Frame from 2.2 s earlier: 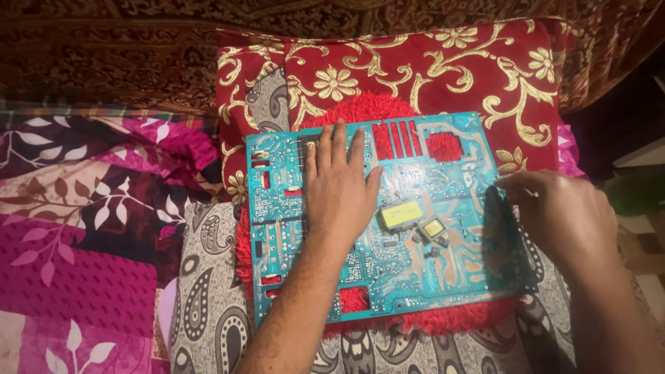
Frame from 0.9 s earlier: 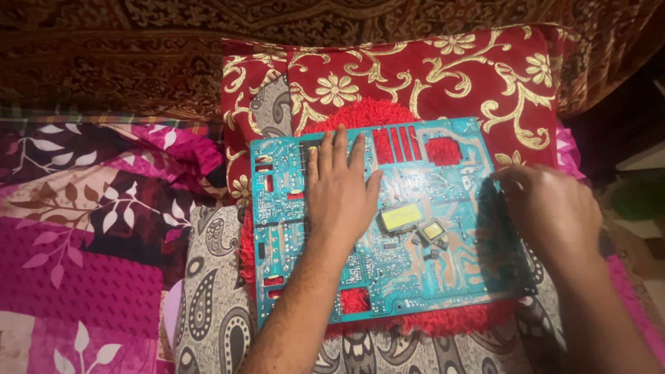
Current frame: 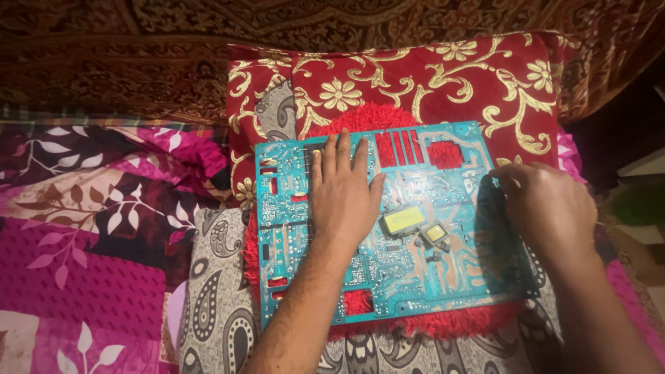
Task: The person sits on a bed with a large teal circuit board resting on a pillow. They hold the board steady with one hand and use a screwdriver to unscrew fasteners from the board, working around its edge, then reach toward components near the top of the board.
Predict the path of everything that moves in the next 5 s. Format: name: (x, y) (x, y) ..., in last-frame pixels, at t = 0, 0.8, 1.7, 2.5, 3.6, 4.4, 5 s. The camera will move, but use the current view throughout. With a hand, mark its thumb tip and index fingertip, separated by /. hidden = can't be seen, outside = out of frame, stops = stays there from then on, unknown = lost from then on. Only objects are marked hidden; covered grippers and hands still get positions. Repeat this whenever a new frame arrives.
right hand: (507, 184)/(496, 175) (514, 202)/(510, 186) (519, 196)/(505, 186) (519, 195)/(501, 183) (521, 196)/(498, 183) (511, 202)/(500, 193) (513, 196)/(496, 186)

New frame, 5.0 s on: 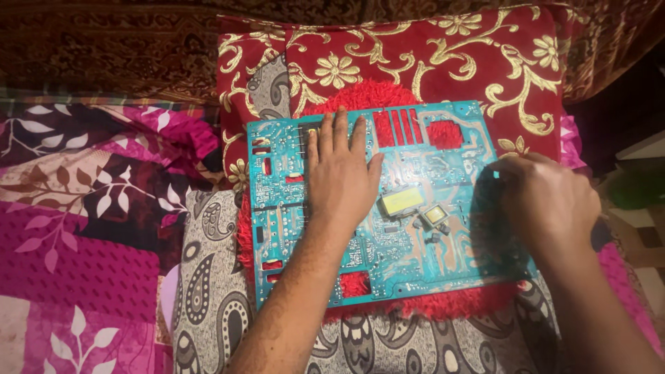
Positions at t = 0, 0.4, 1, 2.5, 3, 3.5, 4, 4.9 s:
right hand: (513, 179)/(495, 169) (510, 177)/(495, 168) (510, 175)/(495, 169) (513, 178)/(506, 172) (514, 176)/(505, 166) (514, 182)/(506, 172) stops

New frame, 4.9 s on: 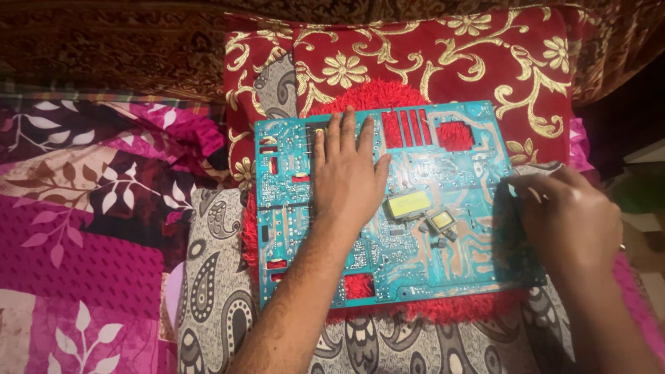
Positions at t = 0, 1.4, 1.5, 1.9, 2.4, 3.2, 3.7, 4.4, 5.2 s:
thin red-handled screwdriver: (533, 193) (529, 188) (543, 198) (531, 187) (531, 187) (526, 179) (517, 174) (523, 184) (532, 218)
right hand: (522, 186)/(516, 178) (519, 183)/(511, 175) (527, 189)/(520, 182) (520, 183)/(512, 172) (520, 186)/(510, 174) (515, 181)/(510, 171) (507, 175)/(500, 165) (510, 178)/(503, 168) (512, 222)/(502, 197)

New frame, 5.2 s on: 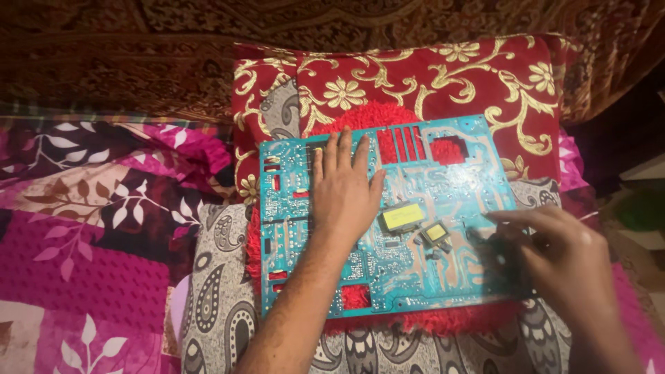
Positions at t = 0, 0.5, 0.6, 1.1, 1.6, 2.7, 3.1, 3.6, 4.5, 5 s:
thin red-handled screwdriver: (528, 233) (501, 212) (517, 197) (555, 195) (587, 221) (546, 223) (538, 222) (534, 220) (518, 238) (517, 235)
right hand: (509, 237)/(498, 212) (517, 205)/(506, 178) (527, 194)/(527, 164) (517, 190)/(508, 183) (560, 202)/(555, 189) (513, 207)/(511, 202) (508, 207)/(505, 202) (506, 206)/(503, 204) (496, 214)/(498, 212) (491, 213)/(491, 208)

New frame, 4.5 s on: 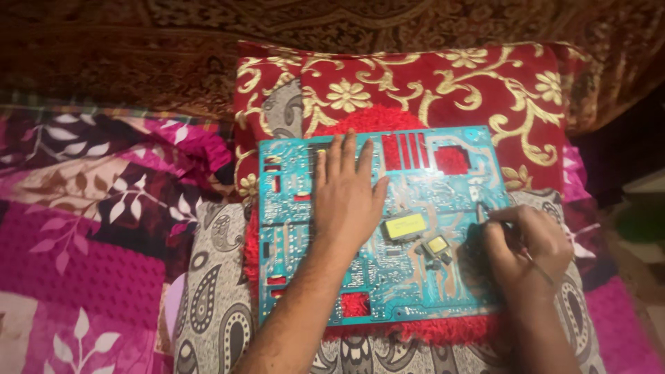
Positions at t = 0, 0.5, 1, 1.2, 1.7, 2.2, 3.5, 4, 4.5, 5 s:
thin red-handled screwdriver: (519, 247) (517, 245) (521, 239) (520, 239) (524, 236) (523, 237) (528, 231) (529, 234) (530, 225) (532, 229)
right hand: (497, 223)/(498, 220) (492, 221)/(492, 216) (494, 219)/(495, 204) (494, 221)/(496, 206) (497, 218)/(500, 204) (496, 218)/(499, 204) (503, 215)/(507, 209) (501, 214)/(504, 207) (504, 207)/(506, 201) (504, 208)/(505, 205)

